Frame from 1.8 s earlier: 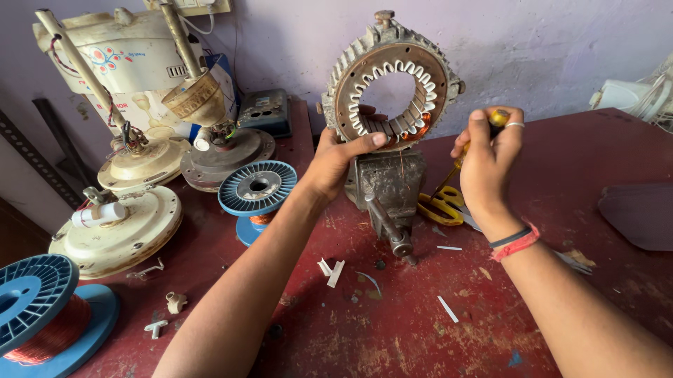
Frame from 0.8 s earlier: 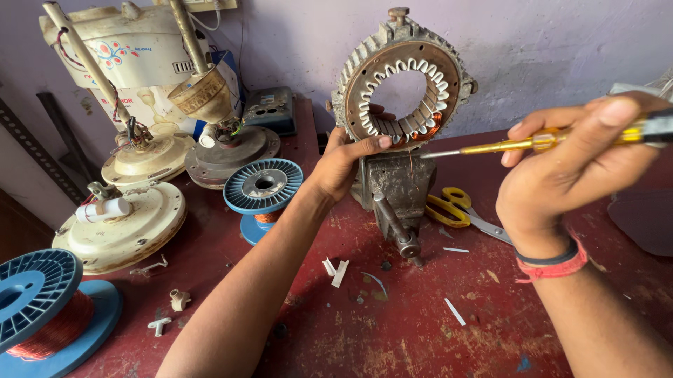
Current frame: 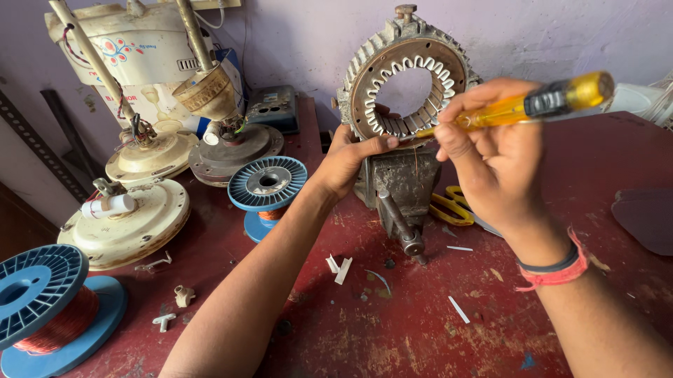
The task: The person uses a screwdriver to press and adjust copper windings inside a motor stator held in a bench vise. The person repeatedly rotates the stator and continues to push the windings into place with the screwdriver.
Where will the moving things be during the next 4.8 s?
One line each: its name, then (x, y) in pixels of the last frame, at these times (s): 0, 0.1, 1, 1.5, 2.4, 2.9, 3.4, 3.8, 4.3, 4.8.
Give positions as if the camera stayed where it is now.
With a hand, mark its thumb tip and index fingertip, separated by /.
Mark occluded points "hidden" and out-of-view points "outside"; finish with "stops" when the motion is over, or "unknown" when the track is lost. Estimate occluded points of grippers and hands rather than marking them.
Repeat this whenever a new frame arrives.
yellow-handled screwdriver: (500, 113) (497, 113) (449, 57) (518, 112) (531, 119) (529, 116) (531, 112) (526, 116) (560, 158) (516, 126)
motor stator with copper windings: (406, 88) (406, 88) (406, 88) (406, 88) (406, 88) (406, 88) (406, 88) (406, 88) (406, 88) (390, 98)
left hand: (392, 142)/(390, 121) (392, 142)/(392, 123) (391, 143)/(388, 122) (393, 144)/(389, 120) (393, 144)/(391, 119) (394, 145)/(392, 122) (395, 145)/(394, 122) (395, 142)/(393, 123) (394, 141)/(381, 119) (364, 156)/(366, 128)
right hand: (447, 128)/(474, 100) (439, 127)/(452, 109) (421, 70)/(447, 65) (466, 113)/(480, 118) (481, 113)/(498, 119) (483, 111)/(502, 115) (491, 106)/(503, 110) (477, 109)/(487, 117) (516, 140)/(527, 136) (493, 127)/(510, 121)

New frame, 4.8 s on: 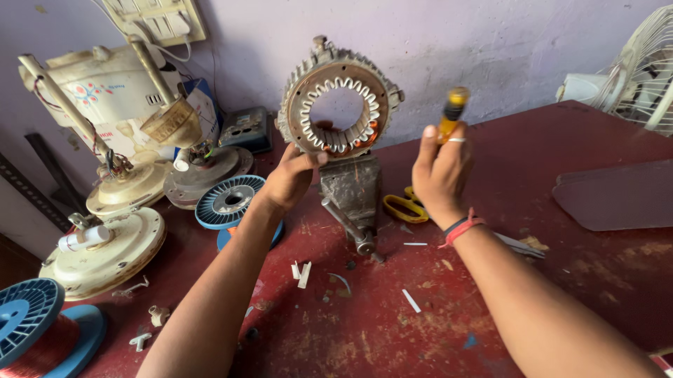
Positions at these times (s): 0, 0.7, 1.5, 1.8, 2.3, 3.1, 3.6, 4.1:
yellow-handled screwdriver: (449, 126) (419, 142) (400, 163) (405, 183) (424, 154) (377, 177) (364, 190) (440, 161)
motor stator with copper windings: (339, 107) (356, 105) (356, 98) (357, 101) (354, 104) (357, 102) (351, 104) (374, 96)
grey metal bench vise: (351, 196) (367, 200) (369, 196) (369, 201) (368, 203) (355, 214) (347, 210) (350, 202)
yellow-handled scissors: (414, 210) (414, 210) (414, 210) (443, 221) (475, 235) stops
small blue spool of copper wire: (233, 212) (233, 212) (233, 212) (233, 212) (233, 212) (250, 213) (252, 210) (242, 226)
left hand: (321, 160)/(326, 135) (336, 163)/(342, 141) (372, 182)/(357, 182) (372, 179)/(358, 193) (375, 183)/(338, 223) (266, 218)/(241, 158) (264, 219)/(264, 160) (270, 220)/(270, 169)
right hand: (428, 128)/(444, 122) (404, 151)/(408, 163) (405, 179)/(396, 174) (408, 205)/(417, 196) (419, 171)/(434, 166) (350, 186)/(380, 181) (360, 210)/(378, 198) (428, 194)/(432, 180)

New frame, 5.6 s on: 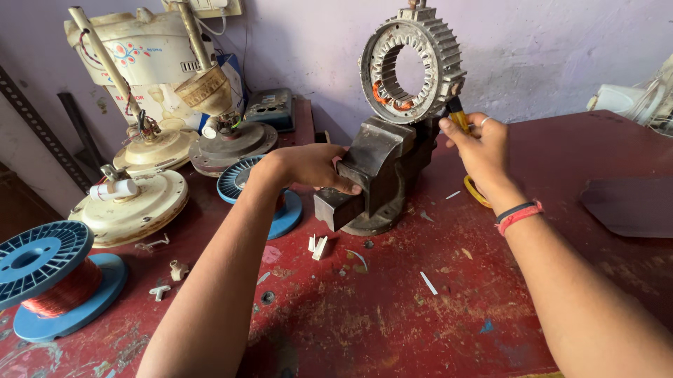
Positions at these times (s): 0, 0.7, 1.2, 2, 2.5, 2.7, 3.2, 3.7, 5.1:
yellow-handled screwdriver: (460, 121) (467, 113) (464, 119) (433, 144) (329, 219) (325, 211) (381, 188) (477, 116) (471, 15)
motor stator with copper windings: (410, 67) (405, 67) (405, 67) (405, 67) (405, 67) (404, 68) (394, 64) (387, 64) (387, 64)
small blue spool of copper wire: (254, 195) (254, 195) (254, 195) (254, 195) (274, 185) (281, 184) (298, 189) stops
left hand: (359, 194)/(349, 155) (380, 136)/(386, 89) (388, 129)/(398, 96) (300, 178)/(291, 107) (290, 186)/(295, 147) (298, 187)/(305, 151) (314, 190)/(315, 151) (385, 130)/(384, 99) (394, 129)/(396, 97)
right hand: (443, 124)/(451, 129) (452, 112)/(454, 128) (447, 120)/(448, 129) (409, 127)/(424, 154) (321, 226)/(314, 179) (313, 221)/(316, 183) (362, 209)/(370, 214) (456, 100)/(457, 124) (459, 19)/(464, 10)

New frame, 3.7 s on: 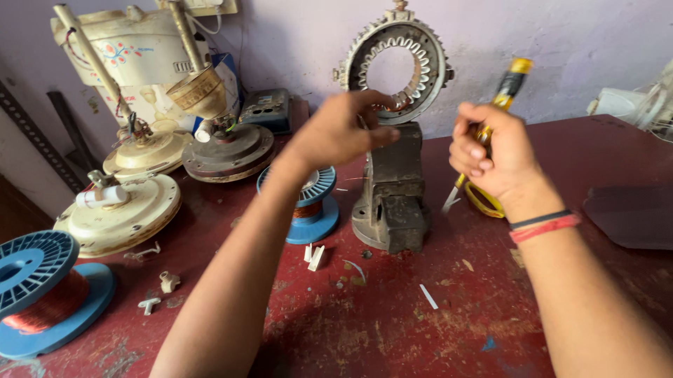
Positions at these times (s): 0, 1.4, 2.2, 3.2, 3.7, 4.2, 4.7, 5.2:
yellow-handled screwdriver: (488, 126) (483, 21) (426, 44) (433, 46) (474, 65) (464, 44) (443, 44) (486, 61)
right hand: (466, 109)/(466, 134) (471, 26)/(476, 16) (403, 37)/(417, 43) (417, 36)/(431, 37) (438, 65)/(449, 67) (433, 44)/(445, 52) (421, 42)/(437, 46) (458, 56)/(464, 60)

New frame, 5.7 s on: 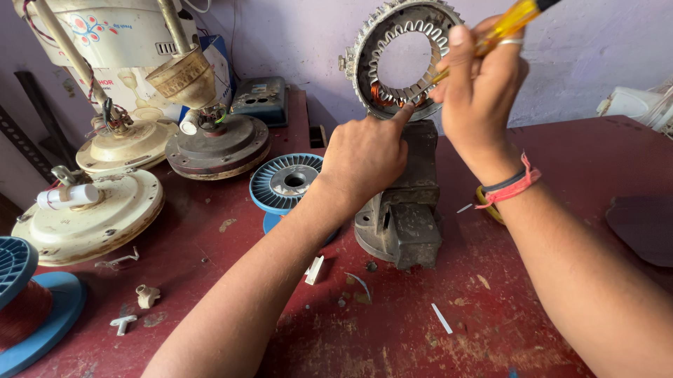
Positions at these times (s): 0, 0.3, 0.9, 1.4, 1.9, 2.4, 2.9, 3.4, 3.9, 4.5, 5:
yellow-handled screwdriver: (489, 42) (474, 39) (477, 37) (502, 61) (514, 86) (519, 93) (514, 96) (514, 28) (466, 22) (463, 27) (446, 28)
left hand: (395, 140)/(408, 103) (397, 141)/(413, 104) (395, 142)/(411, 104) (381, 104)/(373, 91) (397, 109)/(328, 73) (416, 103)/(386, 64) (418, 113)/(405, 86) (413, 113)/(389, 83) (414, 112)/(385, 82) (415, 114)/(388, 85) (414, 114)/(390, 89)
right hand: (461, 35)/(471, 38) (446, 38)/(460, 39) (450, 26)/(469, 24) (459, 61)/(473, 54) (470, 83)/(485, 80) (474, 86)/(491, 82) (473, 89)/(487, 89) (478, 35)/(486, 36) (446, 24)/(458, 21) (444, 26)/(453, 22) (426, 35)/(433, 23)

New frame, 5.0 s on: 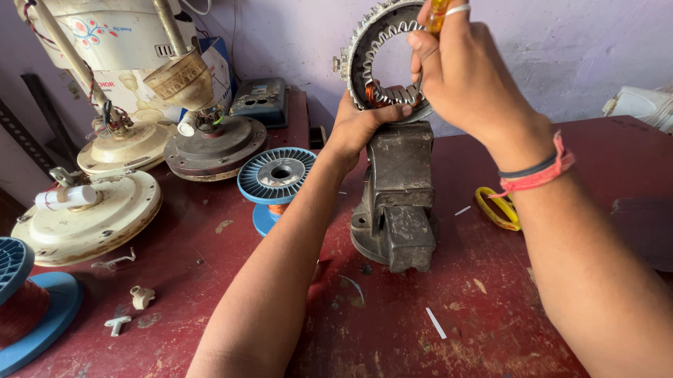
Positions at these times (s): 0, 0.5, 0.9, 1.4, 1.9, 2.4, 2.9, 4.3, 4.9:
yellow-handled screwdriver: (435, 25) (454, 42) (503, 100) (515, 95) (532, 48) (514, 88) (548, 75) (467, 34) (453, 38)
left hand: (407, 112)/(384, 88) (405, 112)/(386, 82) (409, 111)/(388, 79) (408, 112)/(385, 79) (409, 113)/(386, 80) (395, 97)/(378, 76) (406, 112)/(397, 90) (360, 75)/(362, 65) (362, 76)/(363, 66)
right hand: (415, 32)/(422, 20) (425, 53)/(430, 51) (459, 92)/(463, 95) (478, 90)/(474, 88) (496, 40)/(501, 59) (468, 72)/(466, 85) (518, 50)/(502, 74) (409, 73)/(416, 65) (400, 68)/(415, 66)

